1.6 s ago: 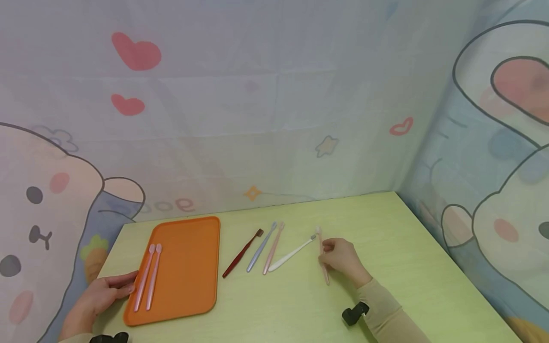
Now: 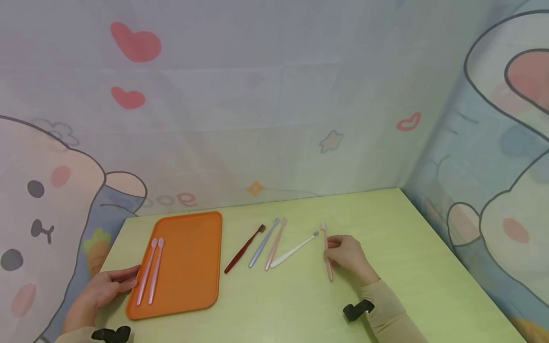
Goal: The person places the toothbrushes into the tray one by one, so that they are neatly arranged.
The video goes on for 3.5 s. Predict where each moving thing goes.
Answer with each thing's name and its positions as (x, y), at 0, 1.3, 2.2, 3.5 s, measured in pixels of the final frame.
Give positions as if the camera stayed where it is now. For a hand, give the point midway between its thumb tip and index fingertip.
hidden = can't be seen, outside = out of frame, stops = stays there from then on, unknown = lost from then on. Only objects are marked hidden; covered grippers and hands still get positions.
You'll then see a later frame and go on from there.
pink toothbrush: (327, 252) (307, 249) (253, 257) (192, 266)
right hand: (323, 243) (304, 237) (251, 245) (193, 257)

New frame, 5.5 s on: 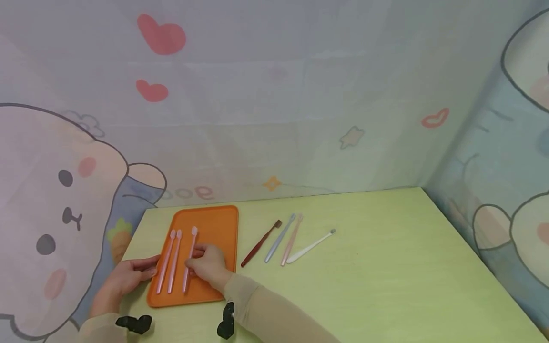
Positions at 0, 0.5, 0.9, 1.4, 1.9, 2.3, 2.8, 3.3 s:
right hand: (192, 249) (187, 250) (187, 252) (186, 254) (188, 252) (188, 250) (196, 239) (226, 228)

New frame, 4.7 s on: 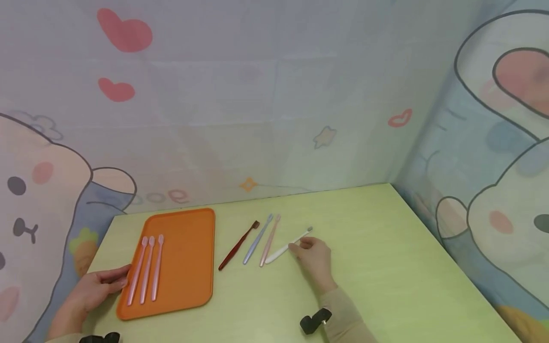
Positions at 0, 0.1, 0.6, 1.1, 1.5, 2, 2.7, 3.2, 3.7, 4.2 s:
white toothbrush: (289, 246) (289, 245) (290, 246) (291, 247) (295, 250) (296, 253) (297, 253) (297, 253) (298, 252) (292, 247)

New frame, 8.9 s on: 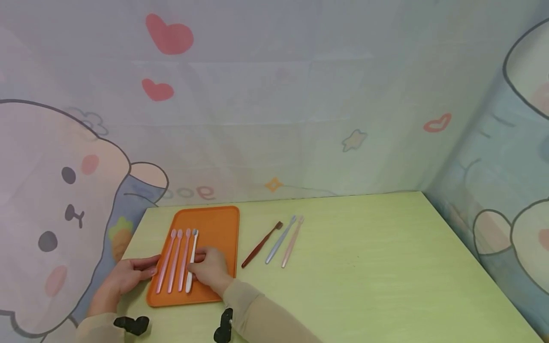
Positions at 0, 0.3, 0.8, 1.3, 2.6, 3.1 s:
right hand: (194, 254) (193, 254) (194, 254) (194, 254) (198, 253) (212, 243)

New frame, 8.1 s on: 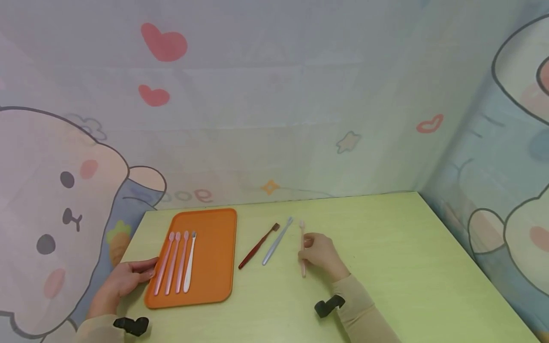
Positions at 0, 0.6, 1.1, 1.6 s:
pink toothbrush: (303, 250) (298, 248) (276, 249) (237, 254)
right hand: (299, 241) (294, 240) (273, 240) (236, 245)

